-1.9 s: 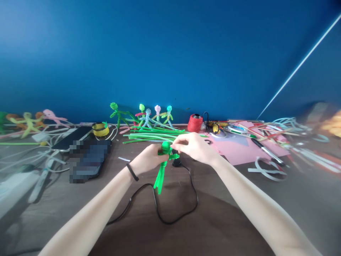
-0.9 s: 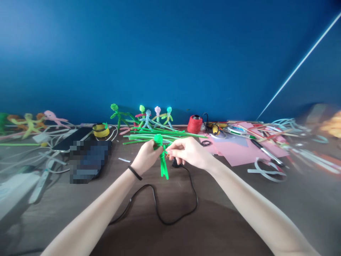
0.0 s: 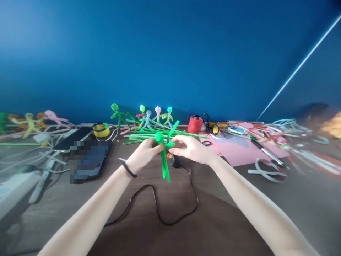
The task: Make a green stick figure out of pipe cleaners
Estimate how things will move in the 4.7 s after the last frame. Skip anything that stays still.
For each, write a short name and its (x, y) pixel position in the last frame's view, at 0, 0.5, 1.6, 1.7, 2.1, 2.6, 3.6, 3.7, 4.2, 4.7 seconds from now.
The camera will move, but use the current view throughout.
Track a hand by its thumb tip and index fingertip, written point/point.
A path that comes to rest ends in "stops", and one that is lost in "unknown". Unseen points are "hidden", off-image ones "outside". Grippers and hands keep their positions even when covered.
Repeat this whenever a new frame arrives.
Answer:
green pipe cleaner stick figure: (164, 152) (166, 154) (172, 160) (173, 160) (171, 159) (170, 157) (168, 148) (168, 148) (169, 148) (167, 152)
left hand: (167, 146)/(170, 144) (170, 150)/(171, 149) (174, 155)/(181, 152) (175, 155)/(182, 152) (173, 152)/(176, 153) (171, 149)/(170, 153) (170, 144)/(170, 143) (171, 144)/(170, 142) (171, 146)/(168, 142) (167, 146)/(169, 144)
right hand: (171, 151)/(170, 147) (174, 145)/(174, 147) (172, 150)/(175, 151) (171, 151)/(174, 152) (175, 143)/(177, 147) (171, 145)/(170, 146) (173, 148)/(173, 136) (173, 147)/(174, 136) (172, 149)/(171, 141) (170, 153)/(169, 142)

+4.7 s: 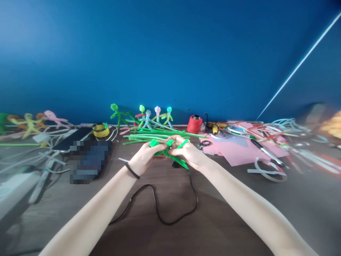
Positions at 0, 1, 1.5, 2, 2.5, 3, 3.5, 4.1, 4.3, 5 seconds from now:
green pipe cleaner stick figure: (167, 151) (164, 152) (167, 160) (169, 160) (167, 159) (167, 157) (164, 153) (164, 152) (164, 154) (165, 158)
left hand: (167, 146)/(169, 144) (166, 146)/(166, 146) (171, 153)/(171, 155) (169, 155)/(171, 156) (168, 154)/(168, 156) (170, 152)/(167, 154) (166, 149)/(166, 150) (167, 147)/(165, 148) (168, 150)/(168, 150) (169, 155)/(172, 153)
right hand: (169, 153)/(168, 141) (173, 159)/(171, 158) (172, 150)/(173, 154) (173, 149)/(176, 153) (172, 145)/(175, 150) (173, 144)/(175, 148) (171, 148)/(172, 152) (170, 154)/(174, 155) (172, 153)/(176, 154) (173, 147)/(176, 152)

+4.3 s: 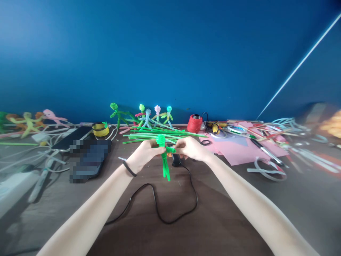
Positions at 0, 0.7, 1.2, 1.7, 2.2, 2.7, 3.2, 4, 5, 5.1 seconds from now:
right hand: (172, 152)/(176, 154) (173, 146)/(176, 151) (169, 149)/(167, 154) (171, 153)/(171, 156) (173, 152)/(174, 151) (171, 144)/(176, 151) (170, 148)/(174, 149) (171, 153)/(166, 147) (169, 149)/(171, 149) (169, 147)/(173, 153)

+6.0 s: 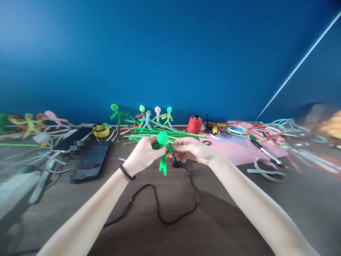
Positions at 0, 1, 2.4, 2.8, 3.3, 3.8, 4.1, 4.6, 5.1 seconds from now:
green pipe cleaner stick figure: (164, 150) (162, 154) (163, 143) (158, 146) (158, 143) (152, 133) (151, 136) (162, 147) (164, 144)
black hot glue gun: (176, 161) (176, 161) (176, 161) (171, 153) (168, 153) (135, 147) (145, 144) stops
left hand: (165, 149)/(167, 147) (165, 146)/(163, 149) (167, 146)/(165, 150) (161, 146)/(160, 149) (161, 144)/(160, 147) (155, 139)/(157, 145) (153, 142)/(153, 152) (165, 150)/(164, 149) (165, 147)/(166, 149)
right hand: (172, 147)/(174, 150) (171, 146)/(171, 150) (172, 142)/(175, 140) (170, 153)/(174, 147) (166, 158)/(169, 149) (148, 153)/(147, 153) (154, 152)/(150, 149) (182, 145)/(177, 141) (180, 145)/(178, 145)

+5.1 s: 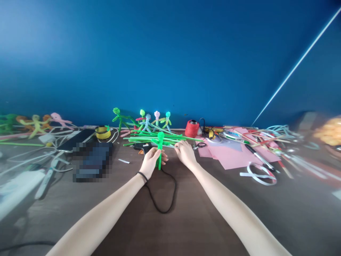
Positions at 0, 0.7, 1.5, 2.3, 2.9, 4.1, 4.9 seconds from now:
green pipe cleaner stick figure: (160, 147) (156, 145) (153, 143) (151, 144) (147, 145) (163, 147) (160, 148)
long green pipe cleaner: hidden hidden hidden (163, 139) (185, 151) (197, 164) (196, 164)
left hand: (161, 150)/(162, 152) (159, 149)/(159, 148) (157, 148)/(156, 146) (155, 148)/(154, 146) (151, 148)/(151, 148) (165, 155)/(165, 152) (163, 152)/(163, 156)
right hand: (176, 148)/(175, 148) (177, 148)/(175, 149) (176, 138)/(173, 136) (175, 133)/(174, 133) (207, 149)/(203, 150) (168, 157)/(169, 160) (168, 156)/(169, 160)

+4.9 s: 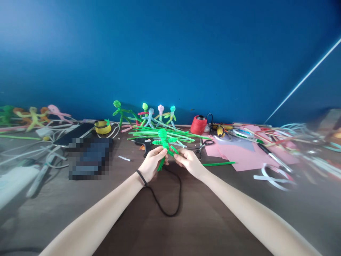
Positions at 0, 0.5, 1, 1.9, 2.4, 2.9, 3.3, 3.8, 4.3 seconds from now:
green pipe cleaner stick figure: (165, 145) (164, 146) (170, 151) (170, 150) (171, 151) (168, 148) (169, 149) (166, 148) (165, 147)
long green pipe cleaner: (208, 165) (209, 166) (214, 167) (215, 166) (215, 166) (209, 164) (209, 164) (208, 169) (210, 174)
left hand: (168, 150)/(168, 154) (168, 151)/(168, 152) (170, 154)/(172, 152) (172, 156)/(172, 159) (169, 155)/(170, 161) (171, 152)/(170, 157) (170, 151)/(168, 157) (169, 152)/(167, 154) (166, 150)/(165, 154)
right hand: (174, 155)/(175, 160) (174, 155)/(173, 158) (176, 156)/(174, 161) (178, 154)/(178, 156) (177, 154)/(177, 156) (176, 158)/(170, 159) (176, 157)/(170, 153) (176, 164)/(170, 155) (177, 161)/(172, 158)

